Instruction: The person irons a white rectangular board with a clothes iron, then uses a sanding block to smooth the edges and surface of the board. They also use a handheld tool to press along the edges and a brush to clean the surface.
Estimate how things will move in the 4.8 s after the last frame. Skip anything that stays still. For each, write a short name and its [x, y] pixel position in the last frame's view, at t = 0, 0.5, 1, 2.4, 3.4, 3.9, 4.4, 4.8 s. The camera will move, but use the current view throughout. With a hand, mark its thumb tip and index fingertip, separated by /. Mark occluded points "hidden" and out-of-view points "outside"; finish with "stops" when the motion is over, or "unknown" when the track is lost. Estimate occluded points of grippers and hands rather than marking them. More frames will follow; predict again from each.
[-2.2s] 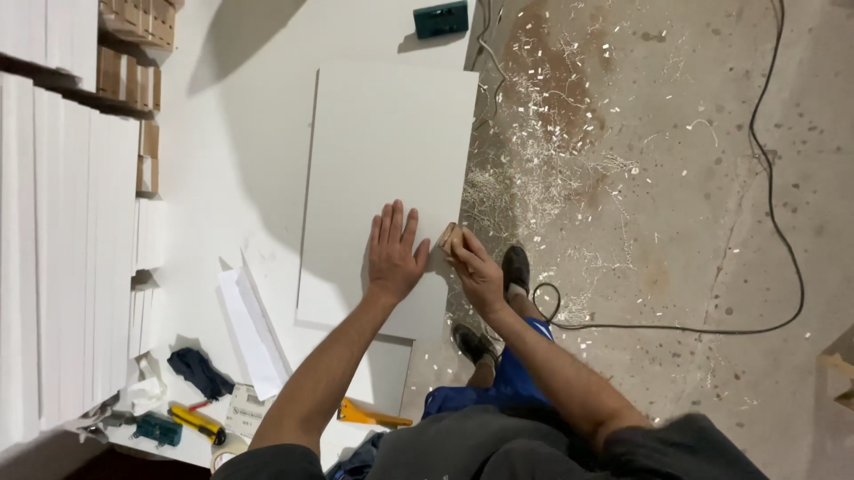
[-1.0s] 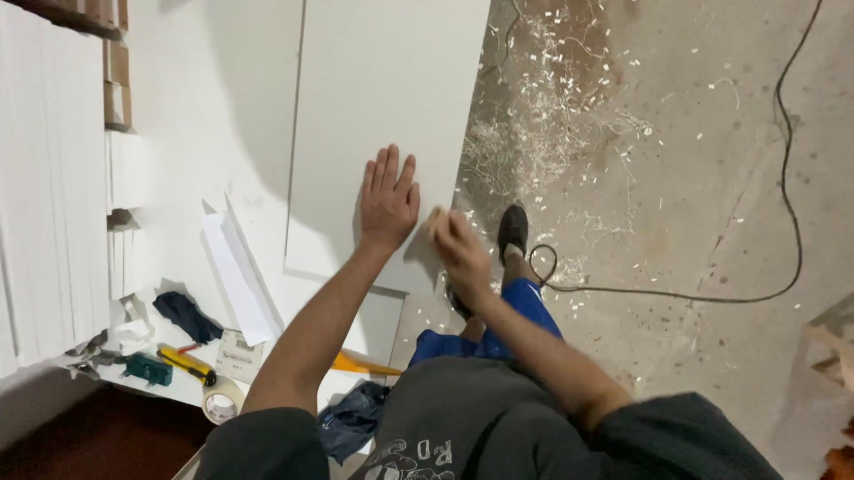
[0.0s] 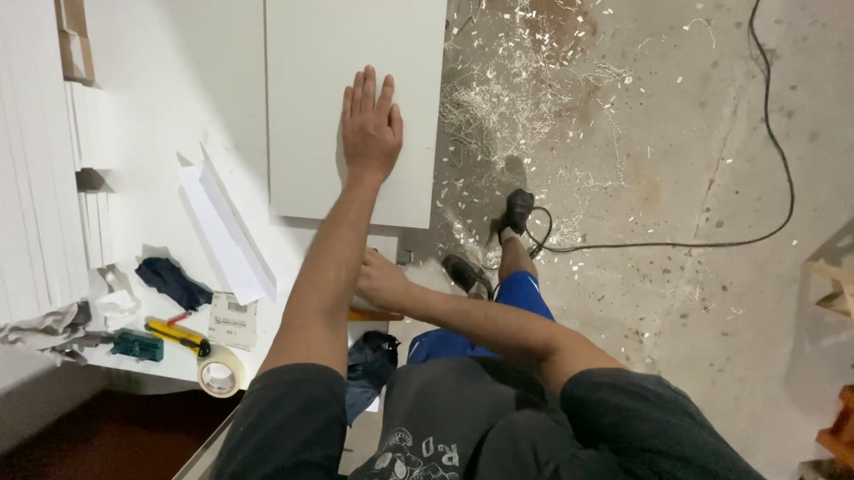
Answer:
wooden sanding block: [386, 229] [369, 265] [369, 265] [369, 265] [369, 265] [369, 265] [340, 264] [407, 224]
orange-yellow scraper: [371, 315] [390, 287] [419, 261] [444, 38] [471, 51] [397, 263] [367, 306] [367, 306]
left hand: [393, 106]/[389, 77] [396, 108]/[391, 78] [396, 108]/[392, 79] [397, 98]/[395, 66] [397, 77]/[397, 66] [319, 246]/[323, 250] [284, 334]/[285, 337] [315, 227]/[293, 212]
right hand: [342, 285]/[332, 280] [392, 303]/[392, 291] [419, 256]/[413, 256] [443, 18]/[437, 24] [481, 47]/[481, 18] [401, 274]/[390, 252] [346, 304]/[330, 281] [398, 234]/[394, 212]

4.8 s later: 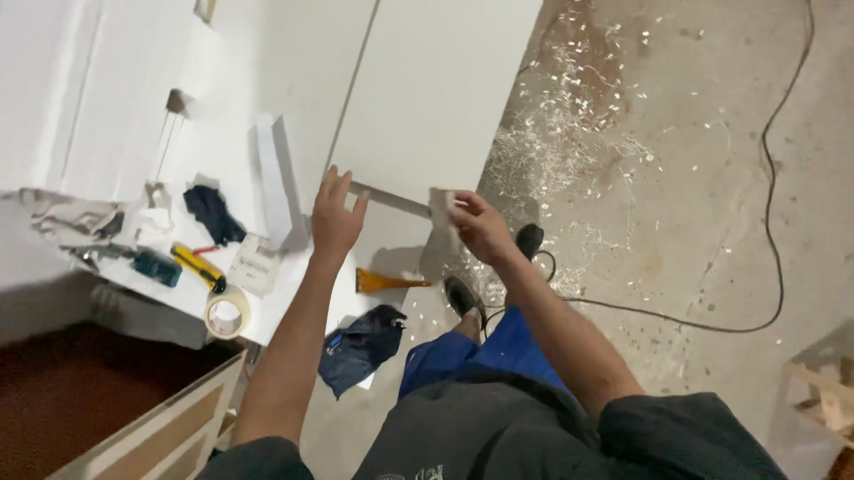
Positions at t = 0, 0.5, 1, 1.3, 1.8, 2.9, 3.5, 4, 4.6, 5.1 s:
wooden sanding block: [444, 213] [468, 205] [464, 209] [500, 104] [465, 194] [524, 27] outside outside [462, 169] [457, 188]
left hand: [365, 193]/[348, 175] [460, 100]/[441, 66] [462, 102]/[443, 71] [464, 105]/[444, 72] [460, 100]/[444, 68] [467, 100]/[453, 63] [467, 99]/[456, 60] [467, 99]/[455, 64] [454, 96]/[449, 69] [451, 98]/[448, 70]
right hand: [442, 212]/[441, 194] [470, 217]/[477, 198] [475, 210]/[474, 193] [496, 114]/[504, 94] [473, 181]/[469, 180] [519, 37]/[524, 17] outside outside [461, 212]/[455, 198] [463, 189]/[460, 183]

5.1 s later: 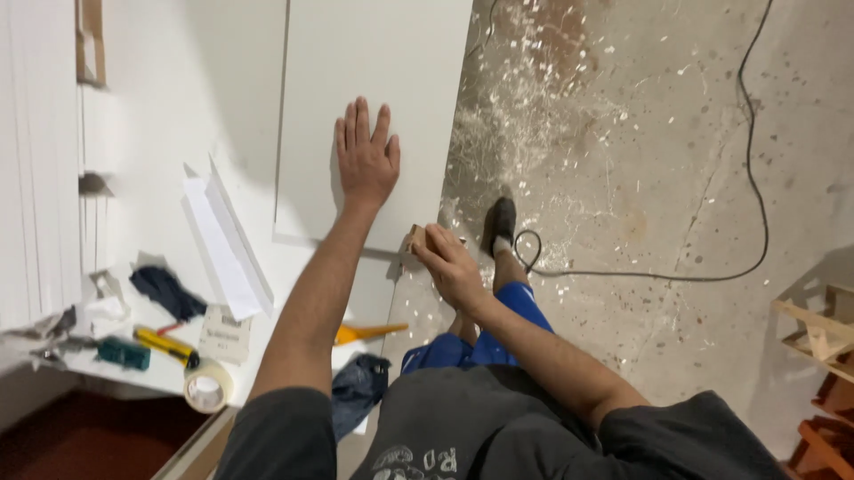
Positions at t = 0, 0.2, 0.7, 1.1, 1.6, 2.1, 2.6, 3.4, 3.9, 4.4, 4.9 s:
wooden sanding block: [416, 240] [435, 112] outside [366, 288] [366, 300] stops
right hand: [421, 246]/[417, 241] [434, 112]/[430, 123] outside [365, 305]/[360, 294] [405, 226]/[392, 183] outside [446, 42]/[457, 51] [437, 256]/[442, 245] [449, 173]/[452, 169] [470, 16]/[472, 29] outside

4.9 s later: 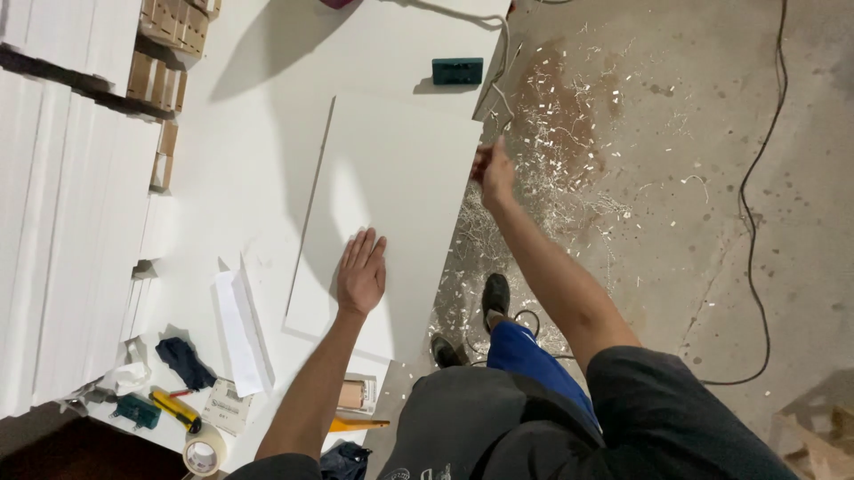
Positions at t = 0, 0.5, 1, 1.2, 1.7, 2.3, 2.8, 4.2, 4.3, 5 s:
white rectangular board: [380, 227] [390, 230] [401, 239] [414, 394] [408, 274] [398, 235] [391, 228] [387, 241] stops
teal edge trimmer: [456, 71] [456, 71] [456, 71] [456, 71] [456, 71] [456, 71] [456, 71] [437, 381] [433, 380] [429, 367]
left hand: [383, 256]/[383, 237] [344, 218]/[314, 215] [275, 297]/[283, 246] [281, 335]/[296, 263] [335, 294]/[320, 264] [353, 225]/[323, 220] [349, 223]/[319, 213] [366, 222]/[323, 213] [366, 221]/[322, 213] [375, 231]/[330, 216]
right hand: [503, 138]/[477, 151] [433, 240]/[441, 245] [509, 319]/[530, 308] [570, 416]/[591, 412] [485, 277]/[480, 273] [460, 235]/[459, 233] [454, 242]/[455, 243] [439, 375]/[445, 355] [435, 375]/[443, 354] [428, 358]/[441, 338]

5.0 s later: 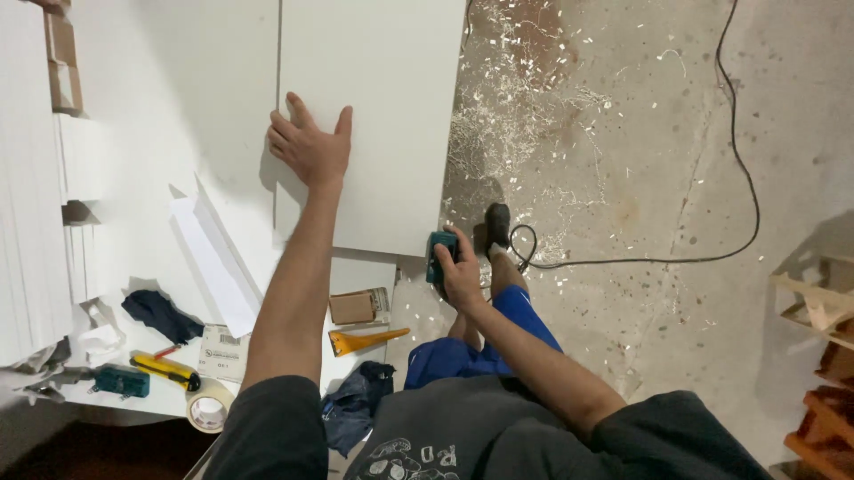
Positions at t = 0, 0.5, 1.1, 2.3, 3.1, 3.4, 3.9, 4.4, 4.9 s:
wooden sanding block: [358, 308] [358, 308] [358, 308] [343, 311] [461, 254] [442, 240] [447, 119] [441, 190] [432, 220]
teal edge trimmer: [442, 257] [458, 115] outside hidden hidden hidden hidden hidden hidden
left hand: [350, 114]/[292, 100] [356, 112]/[296, 91] [352, 108]/[297, 82] [345, 112]/[297, 101] stops
right hand: [440, 245]/[449, 223] [456, 103]/[466, 86] outside [355, 316]/[345, 303] [474, 245]/[460, 227] [446, 261]/[450, 237] [446, 155]/[451, 132] [440, 202]/[440, 179] [436, 224]/[436, 209]

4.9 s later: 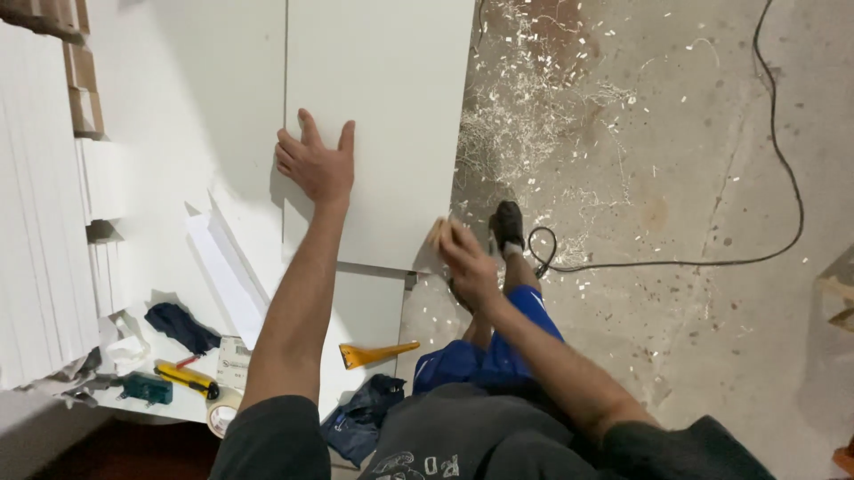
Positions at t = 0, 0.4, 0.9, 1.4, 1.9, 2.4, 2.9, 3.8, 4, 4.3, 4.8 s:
wooden sanding block: [439, 235] [444, 158] outside [459, 0] [448, 130] [433, 266] [369, 314] stops
orange-yellow scraper: [372, 353] [372, 353] [372, 353] [372, 353] [372, 353] [372, 353] [372, 353] [432, 302] [432, 302] [434, 299] [442, 235]
right hand: [444, 239]/[443, 225] [446, 163]/[446, 142] [459, 1]/outside outside [449, 152]/[447, 136] [440, 277]/[435, 265] [369, 337]/[358, 331] [432, 299]/[426, 300] [432, 297]/[426, 301] [432, 289]/[430, 296] [441, 224]/[437, 231]

